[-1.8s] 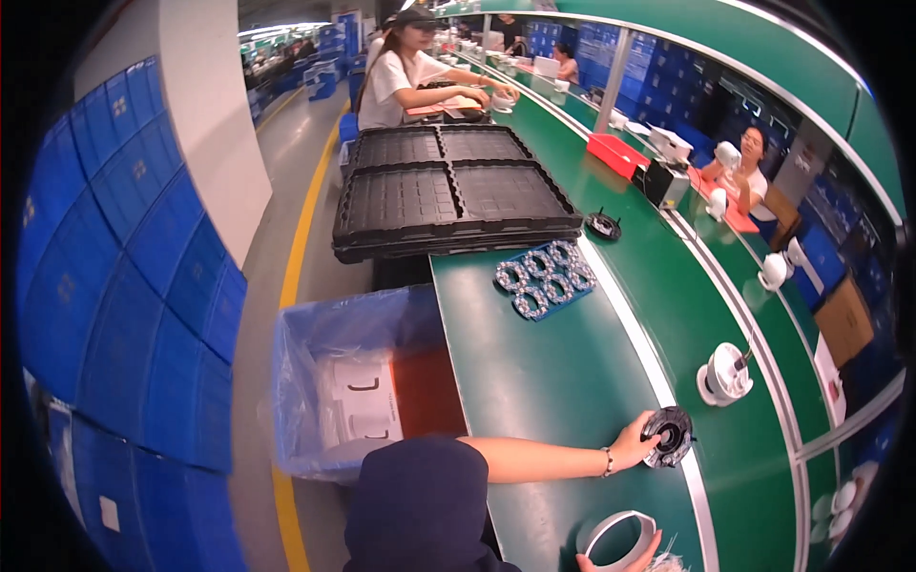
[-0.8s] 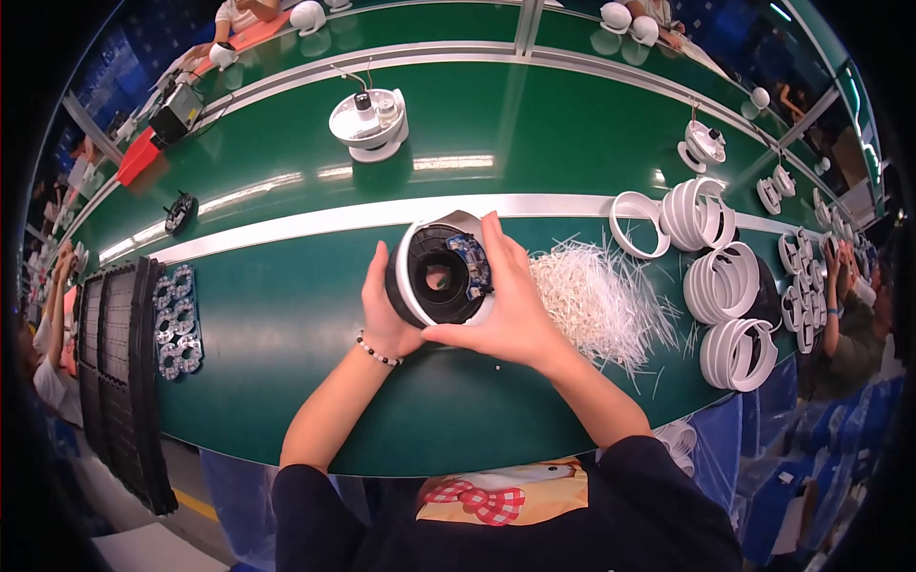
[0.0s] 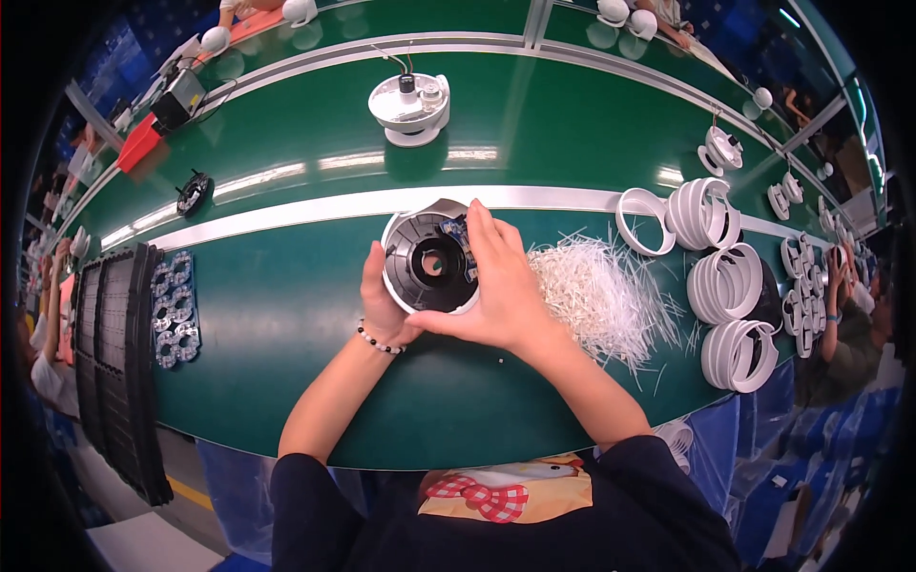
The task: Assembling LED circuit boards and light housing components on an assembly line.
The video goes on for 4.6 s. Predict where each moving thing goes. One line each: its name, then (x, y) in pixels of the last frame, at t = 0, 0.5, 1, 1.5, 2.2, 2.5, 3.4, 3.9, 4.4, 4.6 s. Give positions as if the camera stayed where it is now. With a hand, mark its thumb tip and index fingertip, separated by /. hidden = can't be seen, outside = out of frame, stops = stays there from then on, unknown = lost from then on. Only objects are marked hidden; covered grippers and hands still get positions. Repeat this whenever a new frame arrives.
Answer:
black round plate with small circuit board: (434, 262) (410, 259) (493, 269) (532, 270) (450, 203) (403, 167) (472, 117) stops
white plastic housing ring: (431, 260) (409, 257) (483, 287) (528, 312) (553, 298) (409, 164) (472, 116) stops
black round plate with small circuit board: (195, 193) (195, 193) (195, 193) (195, 193) (195, 193) (195, 193) (283, 168) (321, 209) (350, 248) (415, 274)
white plastic housing ring: (646, 222) (646, 222) (646, 222) (646, 222) (646, 222) (646, 222) (626, 200) (423, 343) (438, 260) (424, 272)
left hand: (365, 235)/(435, 218) (379, 230)/(424, 205) (472, 303)/(463, 228) (515, 363)/(512, 302) (531, 361)/(524, 273) (339, 175)/(363, 169) (268, 160)/(251, 159) (321, 211)/(303, 204) (352, 268)/(330, 245) (421, 319)/(394, 261)
right hand: (419, 326)/(475, 207) (414, 314)/(468, 218) (526, 216)/(501, 251) (576, 216)/(526, 266) (579, 244)/(550, 258) (618, 324)/(620, 290) (622, 243)/(629, 237) (463, 386)/(463, 317) (426, 306)/(472, 214) (408, 321)/(465, 219)

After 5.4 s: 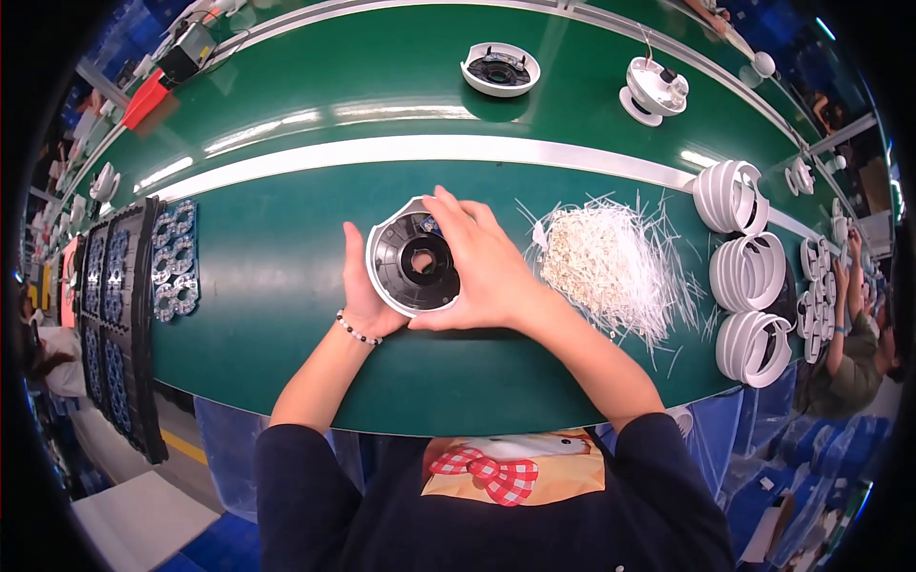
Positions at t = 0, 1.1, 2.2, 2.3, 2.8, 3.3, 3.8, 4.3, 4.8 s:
black round plate with small circuit board: (419, 262) (360, 81) stops
white plastic housing ring: (417, 257) (361, 80) stops
blue six-ring LED circuit panel: (175, 262) (175, 262) (175, 262) (175, 262) (175, 262) (175, 262) (198, 254) (135, 246) (124, 264)
blue six-ring LED circuit panel: (117, 272) (117, 272) (121, 274) (120, 272) (101, 260) (429, 260) (470, 300) (448, 317) (436, 329)
left hand: (343, 220)/(423, 212) (322, 92)/(306, 97) (138, 284)/(126, 281) (134, 283)/(127, 281) (95, 277)/(95, 275) (365, 257)/(379, 251) (191, 271)/(162, 276) (118, 264)/(114, 266) (123, 287)/(125, 283)
right hand: (421, 317)/(431, 196) (394, 348)/(384, 298) (422, 342)/(415, 296) (422, 341)/(414, 295) (414, 333)/(406, 289) (493, 273)/(513, 229) (501, 292)/(511, 256) (478, 323)/(489, 286) (465, 327)/(473, 297)

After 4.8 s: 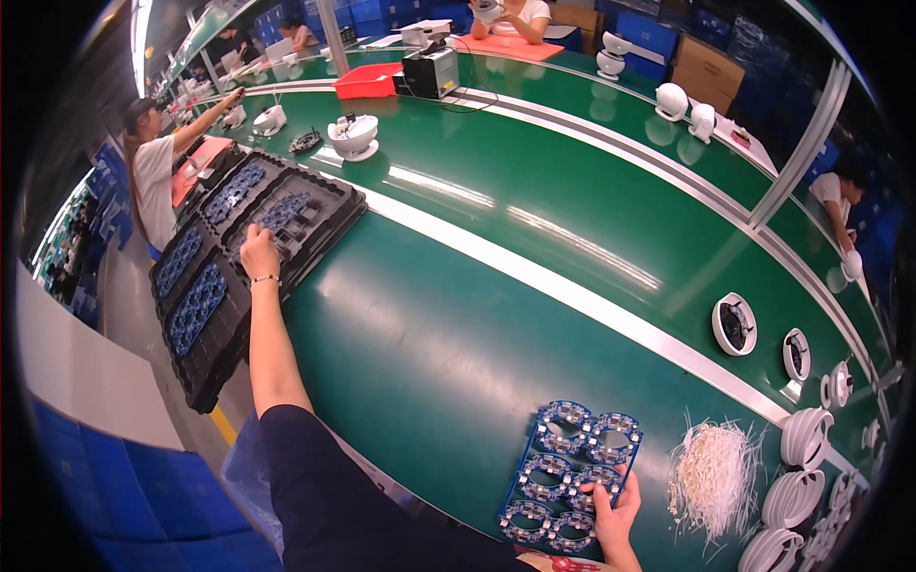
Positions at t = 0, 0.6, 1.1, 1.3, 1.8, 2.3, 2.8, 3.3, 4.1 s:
blue six-ring LED circuit panel: (282, 217) (309, 228) stops
blue six-ring LED circuit panel: (571, 476) (585, 464) (603, 470) stops
left hand: (267, 236)/(270, 233) (443, 288)/(456, 267) (589, 407)/(592, 399) (591, 399)/(593, 393) (604, 415)/(609, 410) (614, 419)/(618, 414) (630, 417)/(635, 411) (644, 426)/(651, 419) (628, 432)/(631, 427)
right hand: (596, 485)/(612, 464) (600, 482)/(641, 446) (558, 520)/(586, 478) stops

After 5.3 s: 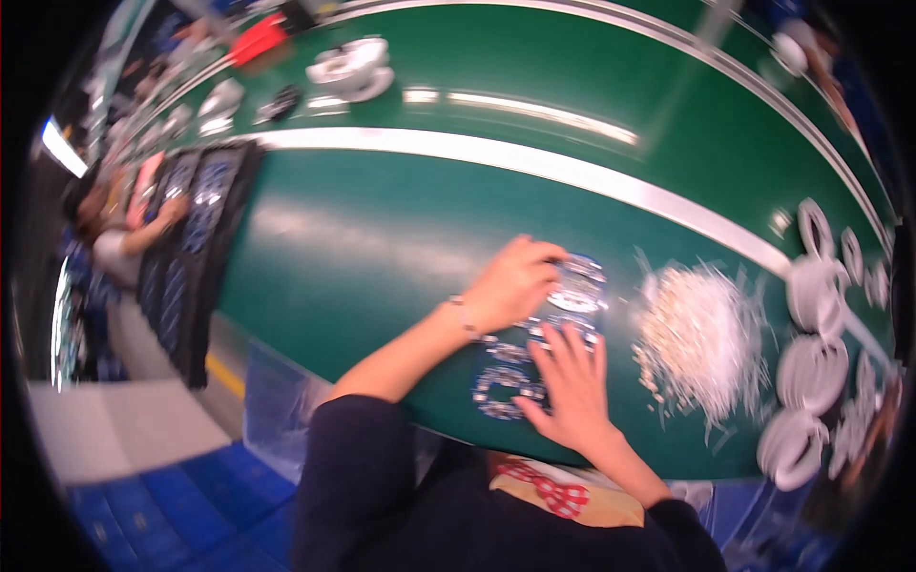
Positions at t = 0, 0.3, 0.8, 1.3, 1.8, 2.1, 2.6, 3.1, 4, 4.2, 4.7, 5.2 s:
left hand: (550, 286)/(552, 282) (541, 285)/(542, 272) (512, 265)/(518, 260) (532, 281)/(530, 272) (509, 262)/(511, 254) (492, 275)/(493, 267) (485, 317)/(491, 310) (493, 319)/(498, 310) (518, 318)/(522, 310) (508, 322)/(507, 315) (512, 319)/(514, 309) (518, 324)/(520, 318)

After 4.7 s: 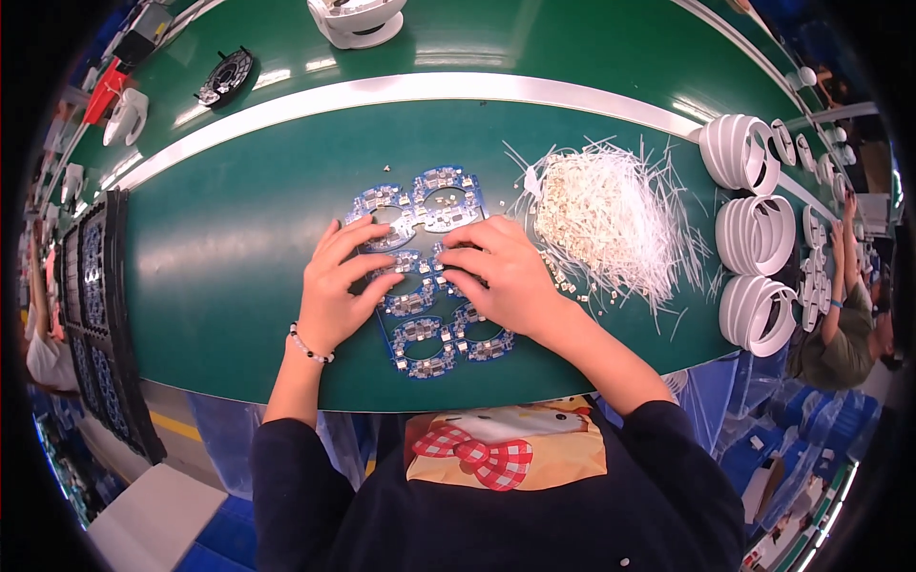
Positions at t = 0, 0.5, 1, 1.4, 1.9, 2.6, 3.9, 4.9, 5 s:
left hand: (385, 264)/(383, 253) (396, 267)/(394, 259) (415, 274)/(410, 261) (416, 283)/(413, 284) (408, 273)/(408, 274) (452, 257)/(452, 249) (430, 257)/(435, 249) (382, 295)/(377, 289) (380, 295)/(377, 289)
right hand: (453, 271)/(447, 257) (442, 283)/(438, 263) (444, 282)/(445, 270) (437, 282)/(436, 271) (435, 267)/(438, 259) (478, 262)/(478, 252) (496, 256)/(500, 251) (410, 297)/(412, 289) (410, 292)/(410, 286)

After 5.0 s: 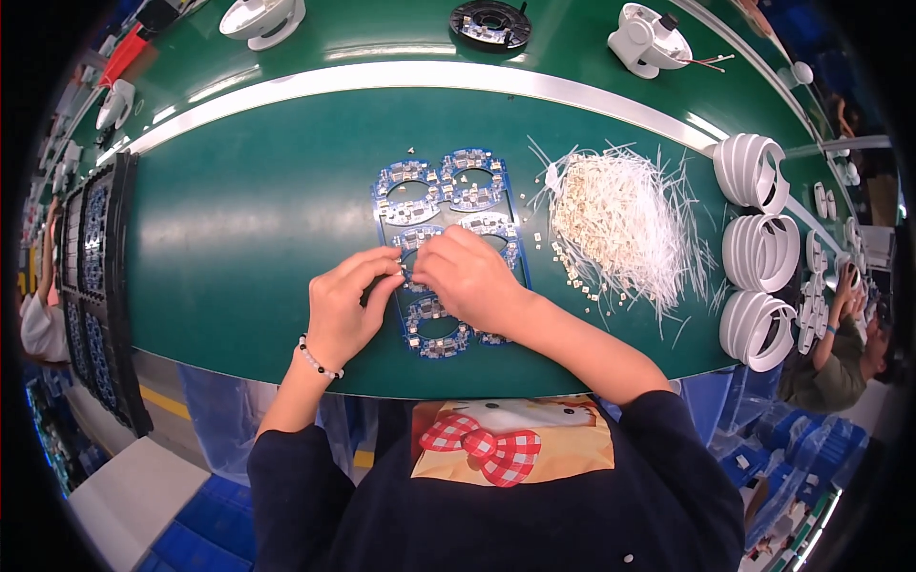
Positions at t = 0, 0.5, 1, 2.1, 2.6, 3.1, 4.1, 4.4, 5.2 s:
blue six-ring LED circuit panel: (449, 252) (455, 256) (458, 252) (464, 268) stops
black round plate with small circuit board: (490, 26) (490, 26) (490, 26) (498, 24) (465, 43) (455, 38) (482, 117) (489, 130) (513, 75)
white plastic housing ring: hidden hidden (777, 333) (776, 338) (489, 289) (486, 242) (574, 95) (511, 118) (447, 88)
left hand: (393, 277)/(391, 271) (379, 191)/(379, 185) (383, 188)/(380, 184) (485, 13)/(479, 1) (445, 49)/(420, 31) (439, 49)/(433, 25) (427, 55)/(515, 66) (418, 80)/(496, 74) (467, 110)/(493, 13)
right hand: (424, 277)/(424, 270) (466, 256)/(458, 238) (458, 262)/(460, 243) (761, 325)/(760, 329) (505, 351)/(506, 343) (496, 301)/(532, 163) (502, 173)/(622, 74) (454, 202)/(575, 79) (437, 168)/(570, 52)

